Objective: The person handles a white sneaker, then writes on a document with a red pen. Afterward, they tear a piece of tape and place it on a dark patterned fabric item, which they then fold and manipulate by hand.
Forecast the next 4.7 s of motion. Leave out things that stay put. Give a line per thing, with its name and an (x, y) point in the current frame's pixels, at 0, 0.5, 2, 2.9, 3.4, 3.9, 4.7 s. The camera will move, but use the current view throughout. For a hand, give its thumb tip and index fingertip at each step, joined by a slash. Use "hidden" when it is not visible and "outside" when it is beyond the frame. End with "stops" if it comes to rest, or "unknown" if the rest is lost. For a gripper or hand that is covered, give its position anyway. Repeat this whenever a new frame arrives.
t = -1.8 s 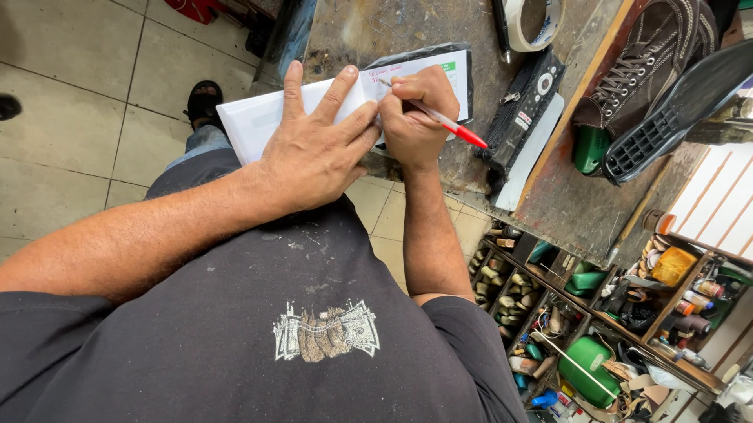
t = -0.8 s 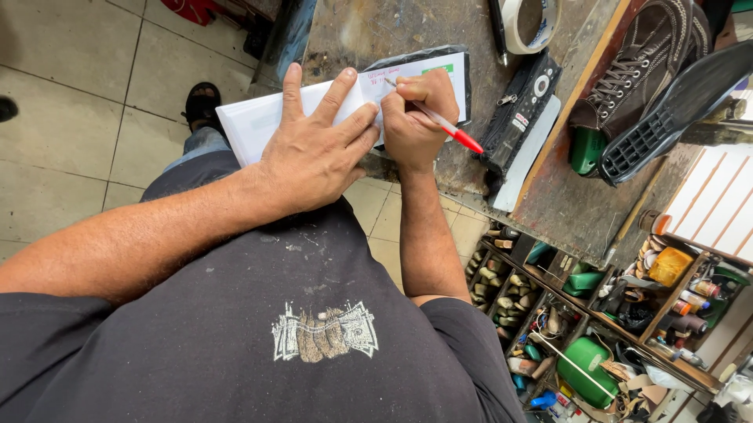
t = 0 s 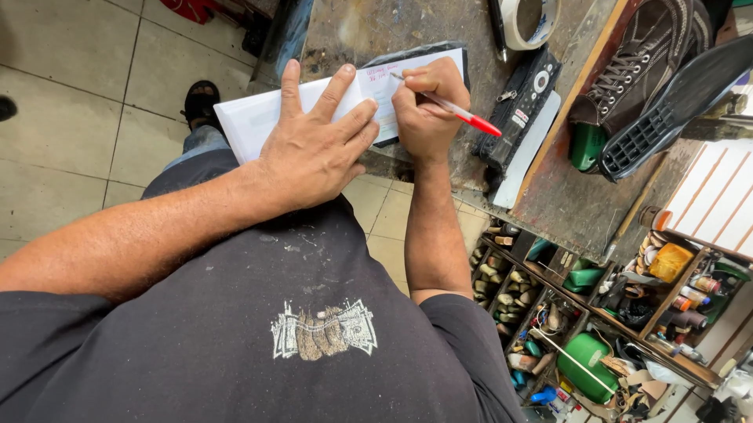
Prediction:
red pen: (448, 106) (448, 111) (467, 106) (443, 96) stops
left hand: (361, 171)/(372, 126) (362, 171)/(371, 126) (363, 171)/(372, 125) (383, 168)/(395, 99) (264, 163)/(250, 132) (41, 140)/(27, 100) outside
right hand: (407, 86)/(408, 92) (410, 88)/(411, 93) (425, 77)/(432, 86) (437, 146)/(452, 119) (420, 169)/(434, 156) (114, 56)/(81, 18) outside

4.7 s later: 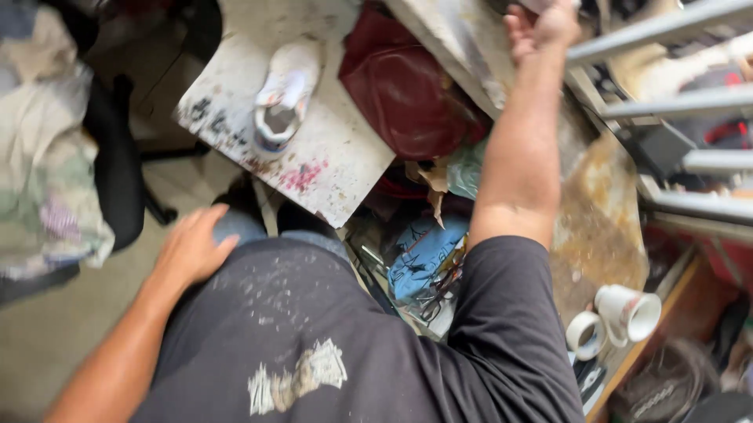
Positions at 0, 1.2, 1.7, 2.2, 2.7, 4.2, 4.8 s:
white sneaker with blue heel: hidden (273, 59) (266, 28) (263, 34) stops
left hand: (235, 242)/(225, 211) (228, 83)/(218, 70) (241, 86)/(239, 47) (152, 154)/(145, 136) (137, 222)/(127, 218) (140, 194)/(128, 190) (137, 196)/(125, 190)
right hand: outside (327, 66)/(346, 55) (338, 164)/(357, 149) (504, 69)/(521, 63) (555, 6)/(564, 15) (458, 84)/(466, 80) (447, 93)/(457, 89)

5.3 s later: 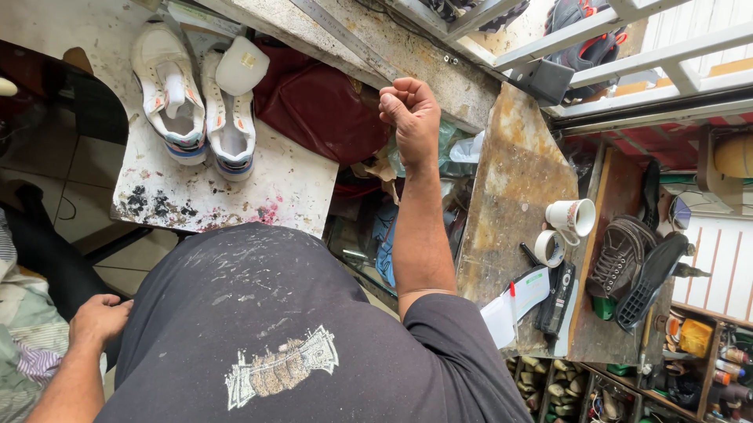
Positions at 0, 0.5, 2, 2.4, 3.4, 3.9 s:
roll of masking tape: (549, 248) (549, 248) hidden (546, 234) (292, 204) (328, 167)
left hand: (134, 300)/(119, 301) (131, 302)/(116, 303) (152, 252)/(138, 245) (153, 267)/(136, 256) (291, 183)/(305, 175) (318, 179)/(291, 138)
right hand: (384, 97)/(393, 87) (410, 70)/(418, 61) (541, 266)/(550, 256) (537, 248)/(541, 241) (316, 209)/(309, 180) (311, 197)/(326, 182)

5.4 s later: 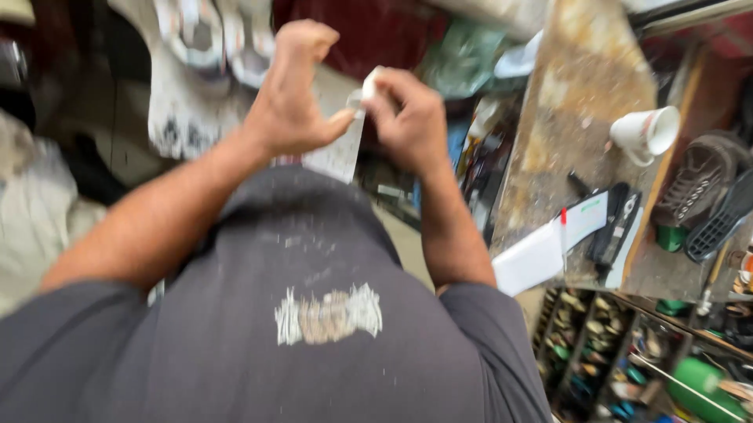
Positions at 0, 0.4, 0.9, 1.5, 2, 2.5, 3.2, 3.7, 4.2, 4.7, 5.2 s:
roll of masking tape: (372, 92) (369, 96) (344, 95) (323, 81) (332, 98) (348, 101) (357, 110) (373, 107) (388, 105) (404, 103) (560, 118)
piece of masking tape: hidden hidden hidden hidden hidden hidden hidden (342, 104) (349, 102) (356, 101) (303, 40)
left hand: (347, 107)/(333, 48) (321, 91)/(338, 73) (350, 120)/(348, 91) (348, 96)/(333, 111) (342, 120)/(343, 101) (326, 86)/(334, 66) (342, 103)/(347, 95) (319, 92)/(327, 94) (350, 107)/(367, 100) (345, 88)/(342, 80) (310, 47)/(294, 8)
right hand: (365, 99)/(373, 88) (374, 122)/(378, 92) (396, 102)/(406, 82) (362, 103)/(371, 84) (404, 92)/(421, 81) (353, 133)/(354, 113) (362, 129)/(361, 85) (358, 109)/(360, 105) (369, 107)/(376, 111) (363, 134)/(365, 135) (543, 109)/(580, 90)

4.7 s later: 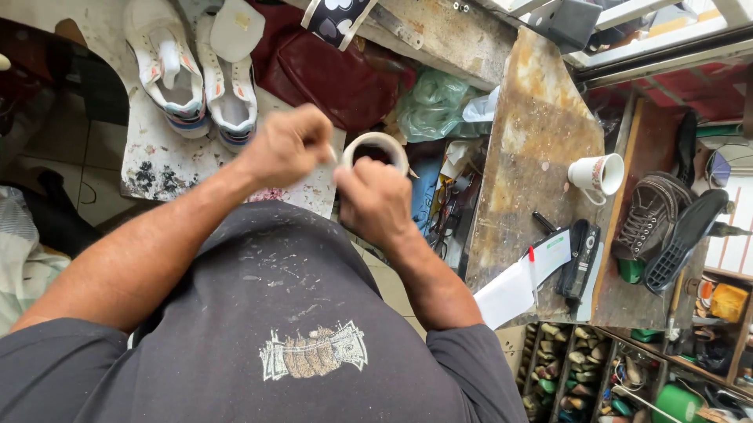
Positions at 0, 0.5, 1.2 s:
roll of masking tape: (375, 161) (520, 168) (513, 161)
piece of masking tape: (332, 154) (283, 101) (340, 80)
dark heart-patterned fabric bag: (338, 18) (338, 18) outside
left hand: (321, 143)/(319, 136) (289, 107)/(275, 74) (303, 6)/outside
right hand: (339, 186)/(340, 186) (504, 159)/(535, 144) (353, 73)/(360, 76)

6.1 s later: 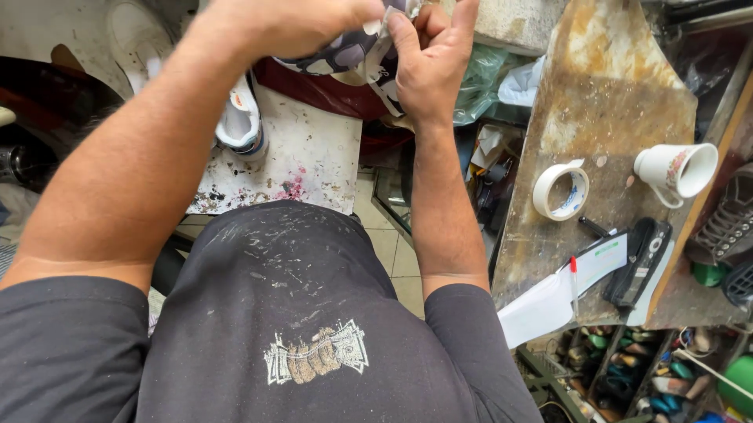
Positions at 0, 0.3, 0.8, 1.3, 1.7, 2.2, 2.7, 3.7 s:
dark heart-patterned fabric bag: (359, 53) (365, 52) (362, 49) (380, 39) (378, 31) outside outside (376, 33)
right hand: (397, 14)/outside (405, 23)/outside (402, 34)/(396, 29) (420, 39)/(399, 9) (418, 48)/(423, 66) (405, 82)/(395, 69) (416, 82)/(426, 78) outside

